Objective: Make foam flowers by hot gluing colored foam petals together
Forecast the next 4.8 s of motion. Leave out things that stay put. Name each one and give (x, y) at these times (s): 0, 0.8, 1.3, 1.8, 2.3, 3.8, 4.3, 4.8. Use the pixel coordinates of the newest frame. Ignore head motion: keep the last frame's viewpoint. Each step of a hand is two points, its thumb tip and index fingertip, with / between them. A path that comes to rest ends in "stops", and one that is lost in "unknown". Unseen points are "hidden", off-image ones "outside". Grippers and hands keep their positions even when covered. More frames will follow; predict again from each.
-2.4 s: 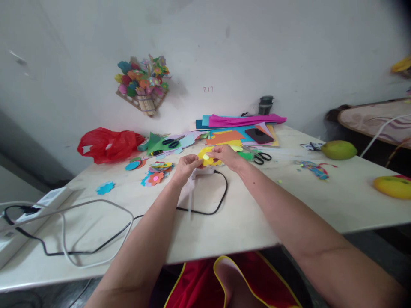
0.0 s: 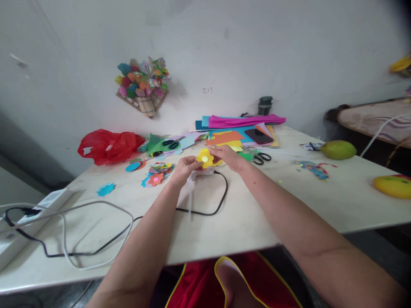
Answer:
left hand: (204, 163)/(201, 166) (204, 164)/(203, 165) (204, 163)/(202, 165) (204, 162)/(201, 164) (204, 161)/(200, 164) (199, 156)/(199, 163) (199, 155)/(199, 163) (201, 158)/(198, 163)
right hand: (208, 150)/(211, 159) (205, 156)/(210, 160) (205, 154)/(210, 160) (205, 155)/(210, 161) (204, 157)/(208, 161) stops

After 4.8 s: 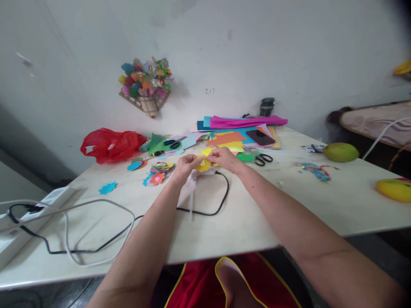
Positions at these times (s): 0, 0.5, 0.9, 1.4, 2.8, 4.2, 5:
yellow foam flower with white center: (204, 164) (203, 159) (204, 159) (203, 158) (201, 159) hidden (159, 166)
right hand: (205, 158)/(210, 162) (205, 158)/(210, 161) (205, 157)/(210, 161) (206, 155)/(209, 160) (204, 157)/(210, 161) (218, 145)/(219, 149) (231, 153)/(232, 155)

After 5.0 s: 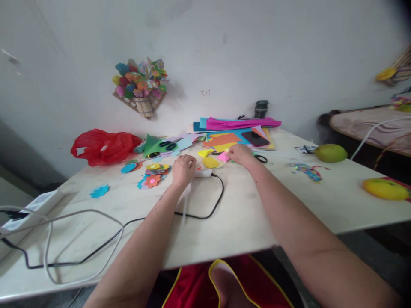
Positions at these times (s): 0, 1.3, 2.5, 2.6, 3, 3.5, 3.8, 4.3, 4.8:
yellow foam flower with white center: (154, 168) (154, 168) (154, 168) (155, 168) (154, 168) (150, 166) (143, 159) (158, 162) (158, 169)
left hand: (194, 161)/(196, 162) (203, 168)/(206, 165) (157, 170)/(151, 167) (156, 171)/(151, 167) (154, 171)/(150, 165) (151, 169)/(146, 169) (147, 163)/(145, 168) (161, 165)/(160, 167) (157, 166)/(155, 166)
right hand: (227, 154)/(228, 156) (238, 150)/(235, 149) (235, 156)/(233, 156) stops

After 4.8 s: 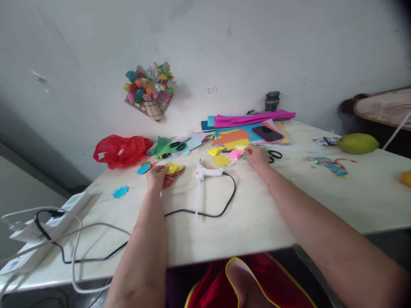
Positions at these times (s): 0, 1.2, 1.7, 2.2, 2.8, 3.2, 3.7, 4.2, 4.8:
green foam flower cutout: (244, 157) (244, 157) (244, 157) (244, 157) (244, 157) (244, 157) (244, 157) (244, 157) (251, 151)
left hand: (170, 166)/(168, 166) (194, 149)/(195, 150) (207, 158)/(208, 158) (205, 158)/(207, 157) (206, 159)/(207, 157) (206, 159)/(207, 156) (207, 159)/(208, 158) (210, 159)/(211, 161) (212, 160)/(213, 161)
right hand: (247, 151)/(245, 151) (252, 148)/(249, 150) (253, 146)/(252, 148) (263, 147)/(261, 146) (247, 146)/(247, 146) (251, 151)/(249, 143) (257, 146)/(257, 140) (257, 158)/(251, 147) (254, 154)/(255, 151)

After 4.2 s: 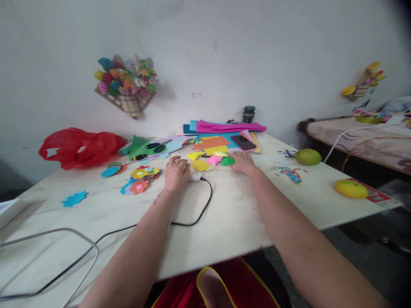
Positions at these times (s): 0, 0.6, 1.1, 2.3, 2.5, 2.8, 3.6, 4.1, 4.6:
green foam flower cutout: (227, 161) (228, 159) (223, 157) (212, 160) (209, 164) (204, 158) (200, 163) stops
left hand: (189, 164)/(189, 166) (190, 166)/(192, 166) (191, 168)/(194, 165) (202, 166)/(200, 160) (202, 168)/(200, 163) (204, 167)/(198, 155) (199, 169)/(200, 155) stops
right hand: (234, 165)/(229, 154) (231, 161)/(232, 159) (228, 160)/(228, 162) (218, 164)/(220, 168) (212, 166)/(213, 169) (208, 162)/(210, 165) (204, 158)/(203, 162) (205, 160)/(202, 159) (205, 162)/(203, 160)

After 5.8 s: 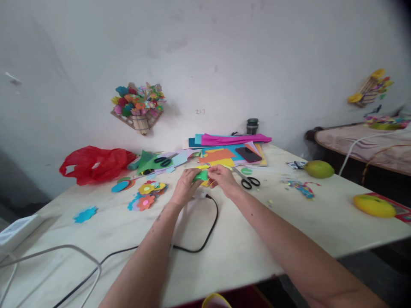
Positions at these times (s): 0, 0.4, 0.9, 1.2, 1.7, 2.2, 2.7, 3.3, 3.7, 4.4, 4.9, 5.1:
green foam flower cutout: (202, 176) (203, 177) (202, 178) (204, 178) (206, 179) (209, 179) (200, 175) (202, 176) (202, 177) (211, 180) (230, 177) (230, 177)
left hand: (202, 180)/(203, 171) (205, 181)/(206, 173) (205, 181)/(204, 174) (205, 182)/(205, 175) (207, 184)/(208, 178) (209, 183)/(210, 180) (202, 177)/(202, 175) (204, 179)/(203, 174) (205, 181)/(205, 170) (211, 186)/(214, 171) (210, 187)/(210, 173) (208, 184)/(208, 177)
right hand: (208, 174)/(209, 171) (209, 173)/(207, 172) (211, 173)/(207, 172) (211, 176)/(207, 176) (213, 176)/(208, 177) (216, 178)/(211, 178) (220, 166)/(219, 170) (215, 168)/(215, 174) (214, 171)/(213, 174) (217, 173)/(219, 174) (240, 169)/(240, 171) (224, 169)/(223, 171)

